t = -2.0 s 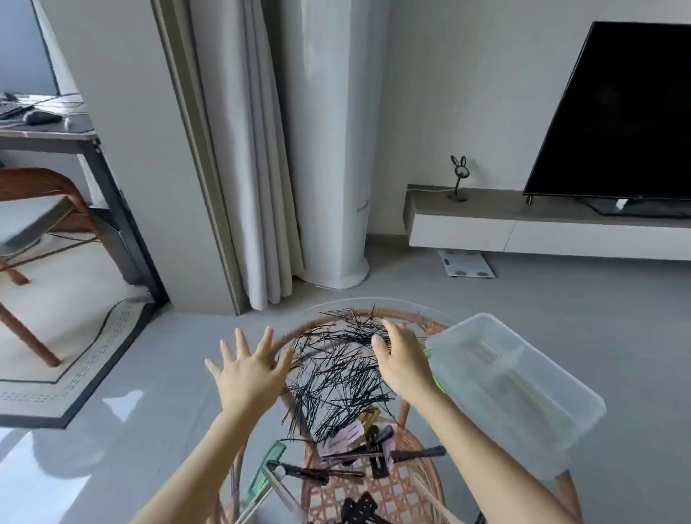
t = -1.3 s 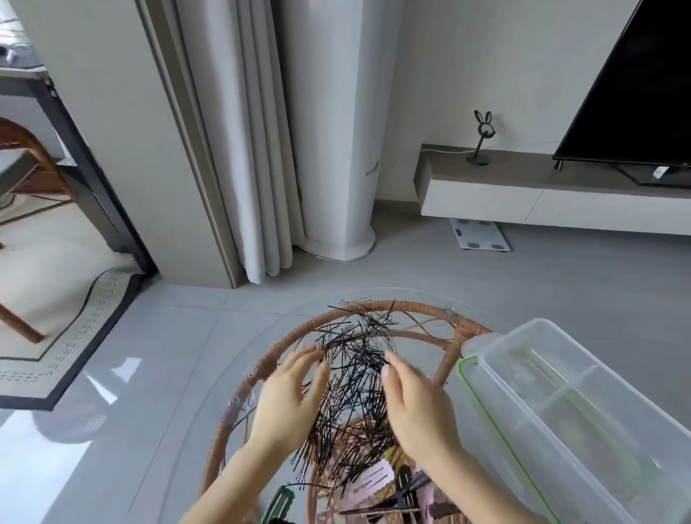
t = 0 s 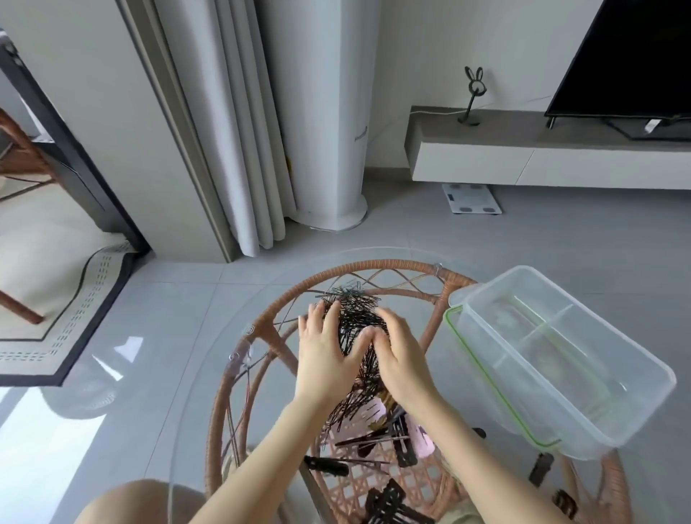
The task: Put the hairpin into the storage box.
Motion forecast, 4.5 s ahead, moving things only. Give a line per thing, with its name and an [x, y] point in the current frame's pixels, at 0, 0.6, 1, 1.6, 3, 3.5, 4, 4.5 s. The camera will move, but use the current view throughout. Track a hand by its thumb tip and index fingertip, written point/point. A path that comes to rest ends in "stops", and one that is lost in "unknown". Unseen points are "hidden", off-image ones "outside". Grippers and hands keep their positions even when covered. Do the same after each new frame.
bunch of assorted hair clips: [383, 454] [383, 454] [383, 454] [383, 454] [395, 457] [387, 458] [393, 462] [396, 430]
green hair clip: [277, 452] [277, 452] [277, 452] hidden hidden [322, 467] [309, 517] [309, 517]
left hand: [366, 324]/[334, 297] [342, 267]/[349, 272] [339, 281]/[346, 281] outside/[335, 446] [413, 523]/[408, 479] outside/[347, 490] outside/[362, 521] [403, 477]/[387, 454]
right hand: [374, 326]/[372, 305] [357, 273]/[349, 268] [379, 290]/[371, 283] outside/[437, 449] outside/[435, 465] outside/[453, 451] outside [599, 431]/[604, 451]

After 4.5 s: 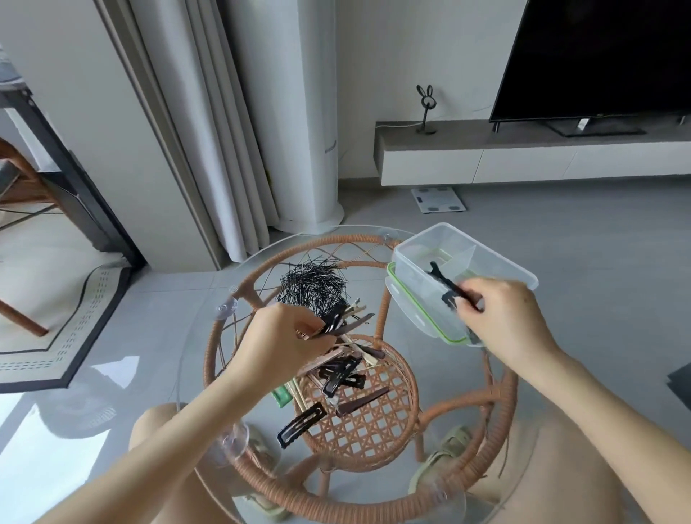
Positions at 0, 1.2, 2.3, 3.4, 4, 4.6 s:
bunch of assorted hair clips: [338, 322] [353, 349] [328, 359] [476, 288] stops
left hand: [335, 333]/[327, 325] [404, 283]/[395, 271] [292, 399]/[301, 372] [466, 282]/[463, 270] [363, 300]/[371, 286] [333, 378]/[337, 345]
right hand: [466, 300]/[468, 311] [425, 341]/[420, 299] [383, 370]/[372, 382] [499, 289]/[500, 289] [406, 373]/[396, 327] [367, 391]/[354, 365]

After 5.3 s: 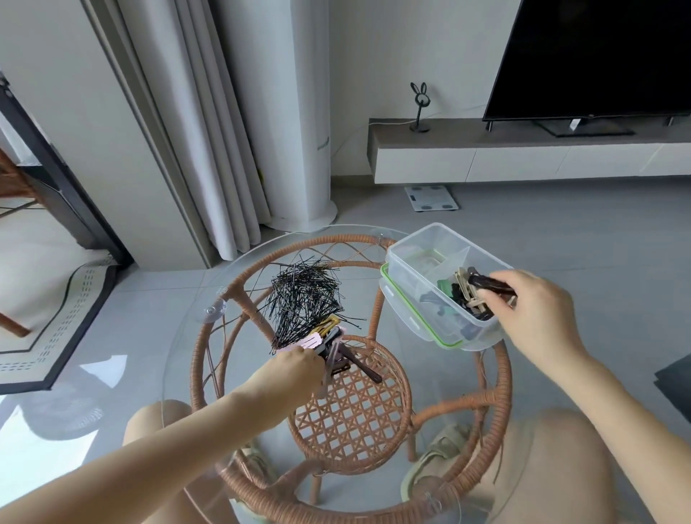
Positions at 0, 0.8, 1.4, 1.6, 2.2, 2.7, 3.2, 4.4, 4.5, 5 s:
yellow hair clip: [326, 325] [326, 325] [326, 325] [326, 325] [326, 325] [326, 325] [326, 325] [340, 335] [339, 340] [339, 353]
pink hair clip: [304, 342] [310, 341] [314, 339] [316, 336] [327, 363] [311, 353] [311, 353] [341, 366] [346, 364] [307, 341]
left hand: [309, 372]/[316, 370] [485, 268]/[455, 273] [334, 389]/[311, 330] [333, 386]/[317, 335] [326, 376]/[328, 369] [369, 394]/[368, 350] [379, 368]/[376, 357] [337, 353]/[338, 329] [335, 347]/[339, 337] [301, 342]/[302, 342]
right hand: [484, 296]/[488, 283] [522, 285]/[517, 272] [329, 392]/[326, 320] [323, 371]/[313, 332] [382, 360]/[378, 339] [496, 259]/[500, 258] [493, 256]/[498, 263] [354, 341]/[346, 312] [349, 346]/[333, 316] [345, 358]/[354, 344]

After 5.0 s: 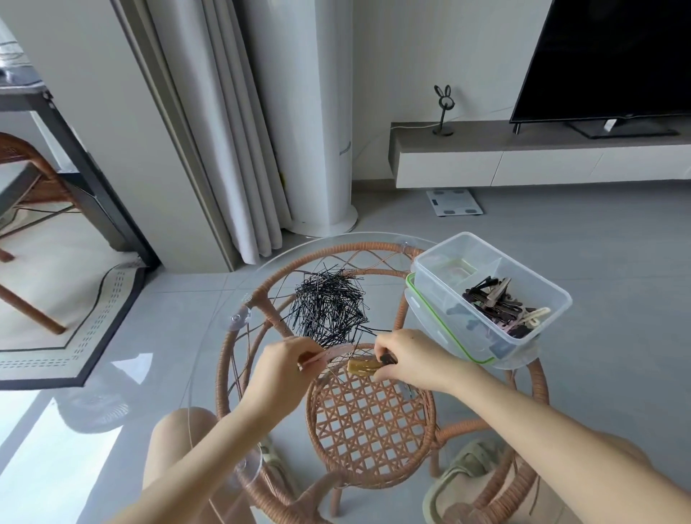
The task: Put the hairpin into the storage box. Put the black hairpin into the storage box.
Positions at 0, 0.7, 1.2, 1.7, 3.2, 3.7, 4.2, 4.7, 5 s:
pile of black bobby pins: [327, 307] [327, 307] [327, 307] [324, 325] [325, 352] [327, 351] stops
yellow hair clip: [363, 368] [509, 288] [489, 293] stops
pink hair clip: [329, 353] [483, 302] hidden hidden hidden hidden hidden hidden hidden
left hand: [324, 355]/[325, 355] [467, 265]/[466, 254] [317, 259]/[315, 257] [321, 277]/[330, 281] [318, 337]/[288, 302] [301, 330]/[284, 334] [288, 315]/[272, 321] [303, 315]/[288, 320] [302, 314]/[287, 322]
right hand: [368, 373]/[376, 359] [502, 287]/[525, 295] [359, 282]/[363, 259] [336, 291]/[332, 279] [327, 325]/[333, 298] [334, 303]/[350, 305] [386, 257]/[394, 250] [426, 271]/[438, 261] [419, 283]/[429, 279]

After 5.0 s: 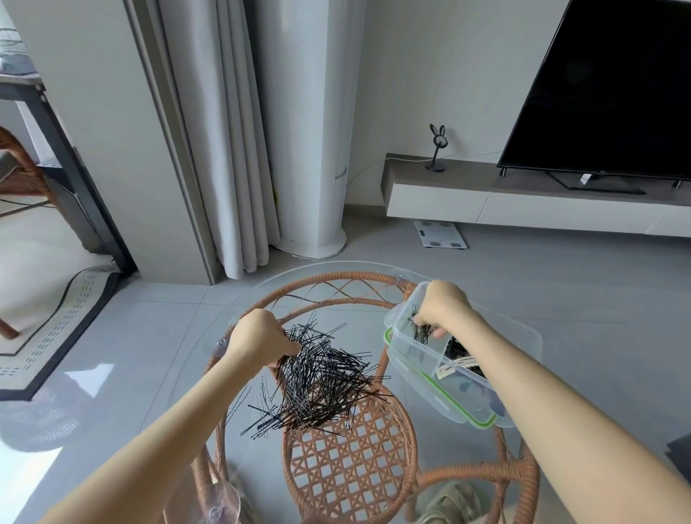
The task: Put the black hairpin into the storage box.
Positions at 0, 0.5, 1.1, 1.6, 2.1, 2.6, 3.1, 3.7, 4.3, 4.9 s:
pile of black bobby pins: [318, 384] [318, 384] [318, 384] [318, 384] [309, 391] [316, 406] [317, 405] [312, 398] [318, 402] [318, 402]
left hand: [296, 345]/[279, 352] [344, 307]/[331, 311] [423, 304]/[423, 302] [361, 272]/[353, 286] [304, 329]/[316, 325] [280, 375]/[282, 356] [305, 375]/[293, 357] [296, 434]/[295, 376] [286, 421]/[279, 395] [280, 402]/[282, 391]
right hand: [417, 321]/[426, 317] [468, 280]/[472, 301] [485, 301]/[481, 309] [389, 316]/[380, 301] [324, 336]/[324, 316] [355, 378]/[357, 359] [321, 407]/[349, 360] [336, 416]/[333, 394] [381, 368]/[385, 360] [415, 319]/[428, 325]

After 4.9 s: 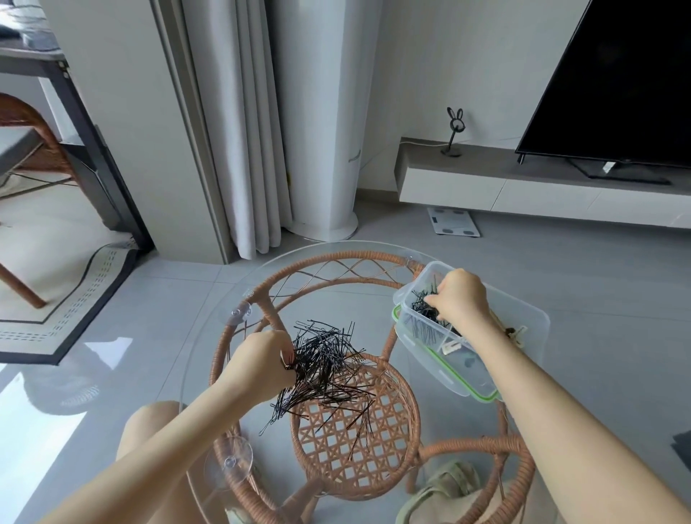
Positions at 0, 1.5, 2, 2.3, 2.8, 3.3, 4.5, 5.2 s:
pile of black bobby pins: [324, 367] [324, 367] [329, 367] [320, 363] [324, 360] [332, 348] stops
left hand: [290, 367]/[292, 356] [430, 269]/[425, 269] [341, 377]/[314, 329] [315, 394]/[314, 339] [300, 374]/[297, 365] [294, 360]/[290, 363] [422, 287]/[430, 286] [294, 396]/[257, 375]
right hand: [423, 296]/[435, 302] [467, 301]/[461, 307] [340, 414]/[349, 328] [337, 371]/[329, 343] [364, 347]/[356, 340] [441, 300]/[440, 298] [488, 291]/[487, 295] [380, 412]/[398, 363]

